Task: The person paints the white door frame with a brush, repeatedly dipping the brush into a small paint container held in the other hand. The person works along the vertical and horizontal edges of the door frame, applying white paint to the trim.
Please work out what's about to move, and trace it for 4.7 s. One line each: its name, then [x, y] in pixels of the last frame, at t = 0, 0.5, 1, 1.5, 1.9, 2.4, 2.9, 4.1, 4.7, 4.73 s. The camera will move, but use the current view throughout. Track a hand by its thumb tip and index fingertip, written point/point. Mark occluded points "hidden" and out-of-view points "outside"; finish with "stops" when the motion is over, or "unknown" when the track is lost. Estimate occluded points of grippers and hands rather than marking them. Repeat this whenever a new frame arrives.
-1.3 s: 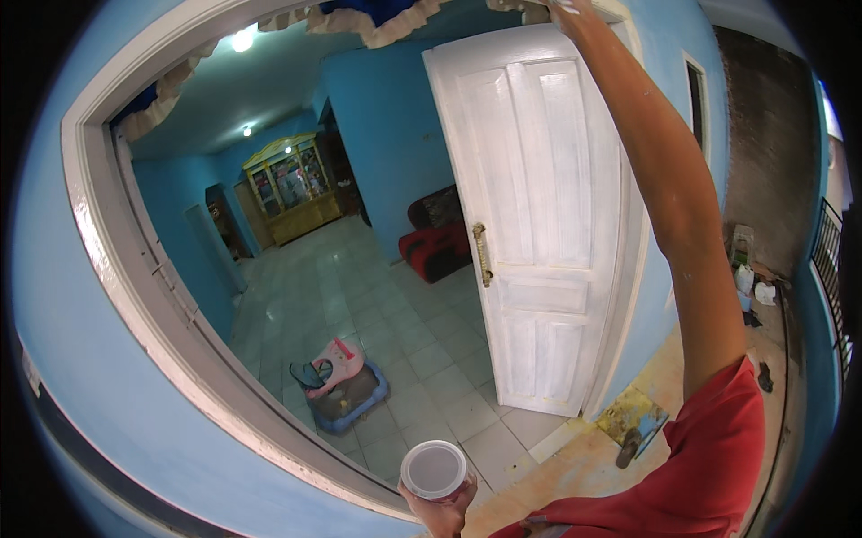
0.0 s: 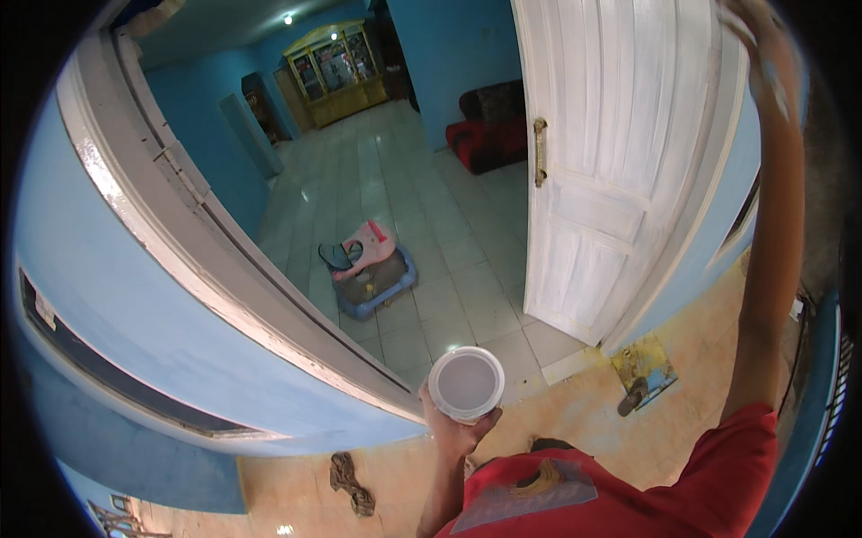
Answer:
small round paint container: [466, 383] [573, 375] [580, 378] [577, 389] [570, 375] [592, 337] [603, 320] [549, 331] [537, 342] [534, 344]
paintbrush with red-tipped wooden handle: hidden [648, 324] [614, 347] [601, 373] [621, 341] [698, 182] hidden hidden hidden hidden
left hand: [500, 407]/[445, 371] [592, 402]/[544, 353] [596, 403]/[563, 354] [596, 412]/[562, 369] [592, 402]/[550, 359] [627, 359]/[577, 326] [640, 335]/[597, 317] [585, 344]/[541, 326] [569, 356]/[533, 339] [570, 359]/[530, 341]
right hand: [758, 37]/[755, 23] [639, 343]/[638, 321] [615, 363]/[613, 343] [593, 393]/[593, 376] [623, 341]/[614, 335] [714, 177]/[700, 170] unknown

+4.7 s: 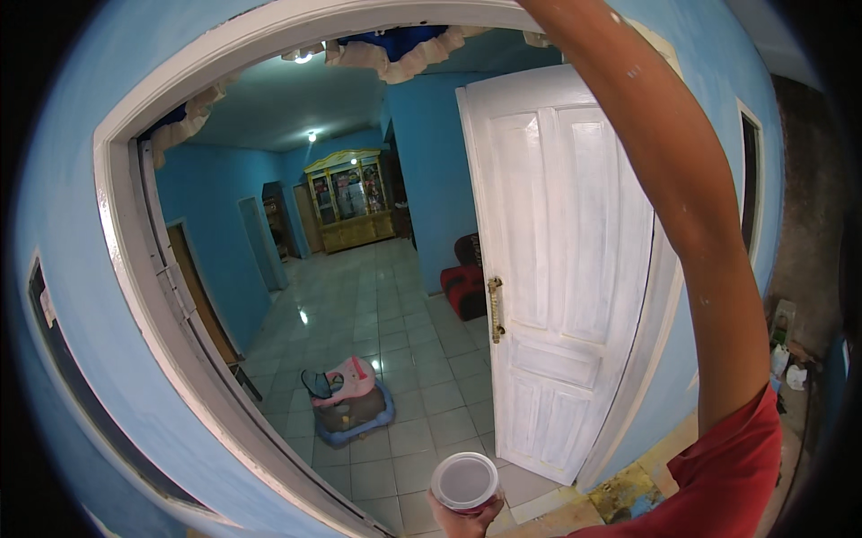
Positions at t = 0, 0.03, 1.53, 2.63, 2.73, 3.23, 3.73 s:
small round paint container: [465, 483] [462, 484] [470, 482] [510, 474] [509, 474] [544, 460] [548, 465]
left hand: [494, 497]/[463, 479] [494, 500]/[460, 481] [507, 499]/[450, 481] [536, 486]/[504, 466] [525, 486]/[504, 473] [566, 480]/[537, 453] [583, 479]/[532, 460]
right hand: outside outside outside [672, 21]/[676, 27] [631, 14]/[626, 5] outside/[649, 3] outside

